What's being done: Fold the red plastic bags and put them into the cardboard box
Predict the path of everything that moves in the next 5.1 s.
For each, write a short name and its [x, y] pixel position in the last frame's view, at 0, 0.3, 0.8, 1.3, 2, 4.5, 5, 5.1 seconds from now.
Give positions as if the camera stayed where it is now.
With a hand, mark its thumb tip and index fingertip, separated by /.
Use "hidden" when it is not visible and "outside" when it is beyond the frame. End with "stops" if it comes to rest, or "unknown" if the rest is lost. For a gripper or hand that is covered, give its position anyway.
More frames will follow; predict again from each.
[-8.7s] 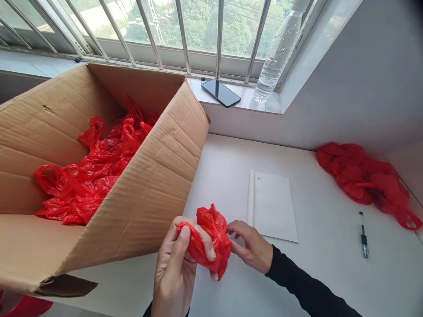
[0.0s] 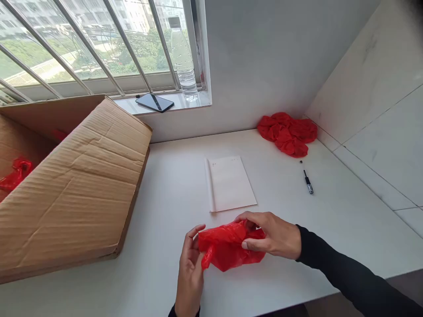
red plastic bag: [229, 246] [232, 246] [231, 243] [236, 241] [230, 241] [218, 260] [218, 271] [218, 270]
left hand: [206, 245]/[203, 226] [222, 254]/[226, 239] [210, 244]/[214, 240] [222, 237]/[226, 236] [197, 239]/[201, 230] unknown
right hand: [245, 245]/[236, 226] [242, 250]/[227, 234] [256, 228]/[255, 231] [258, 229]/[255, 232] [260, 222]/[259, 225] [241, 240]/[234, 245] [236, 242]/[229, 244] [236, 246]/[226, 242]

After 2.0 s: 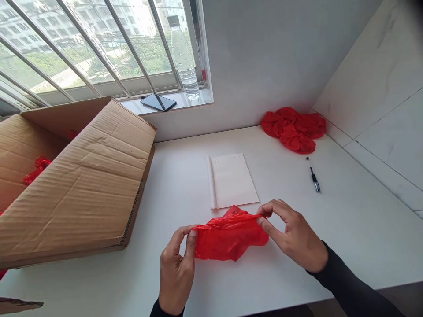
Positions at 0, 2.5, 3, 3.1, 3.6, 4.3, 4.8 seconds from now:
red plastic bag: [229, 236] [218, 254] [216, 265] [216, 263] [221, 263] [227, 257] [230, 257]
right hand: [260, 219]/[258, 221] [242, 236]/[234, 240] [236, 237]/[229, 239] [236, 242]/[226, 237] [249, 247]/[241, 248] [268, 236]/[252, 229] [255, 248]/[249, 253]

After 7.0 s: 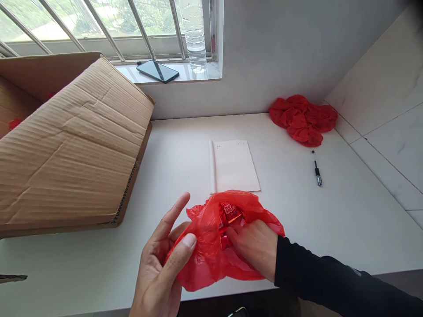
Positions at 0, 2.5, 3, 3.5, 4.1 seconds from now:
red plastic bag: [221, 240] hidden hidden [226, 258] [227, 252]

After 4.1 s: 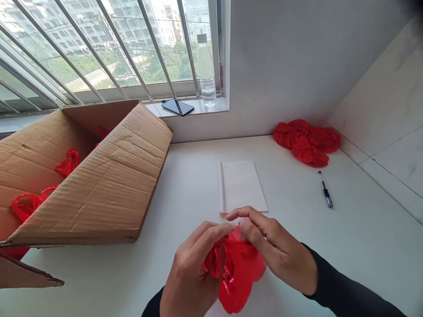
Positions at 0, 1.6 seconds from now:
red plastic bag: [237, 267] [236, 257]
left hand: [225, 250]/[239, 233] [207, 258]/[215, 235]
right hand: [242, 223]/[227, 222] [266, 237]/[259, 238]

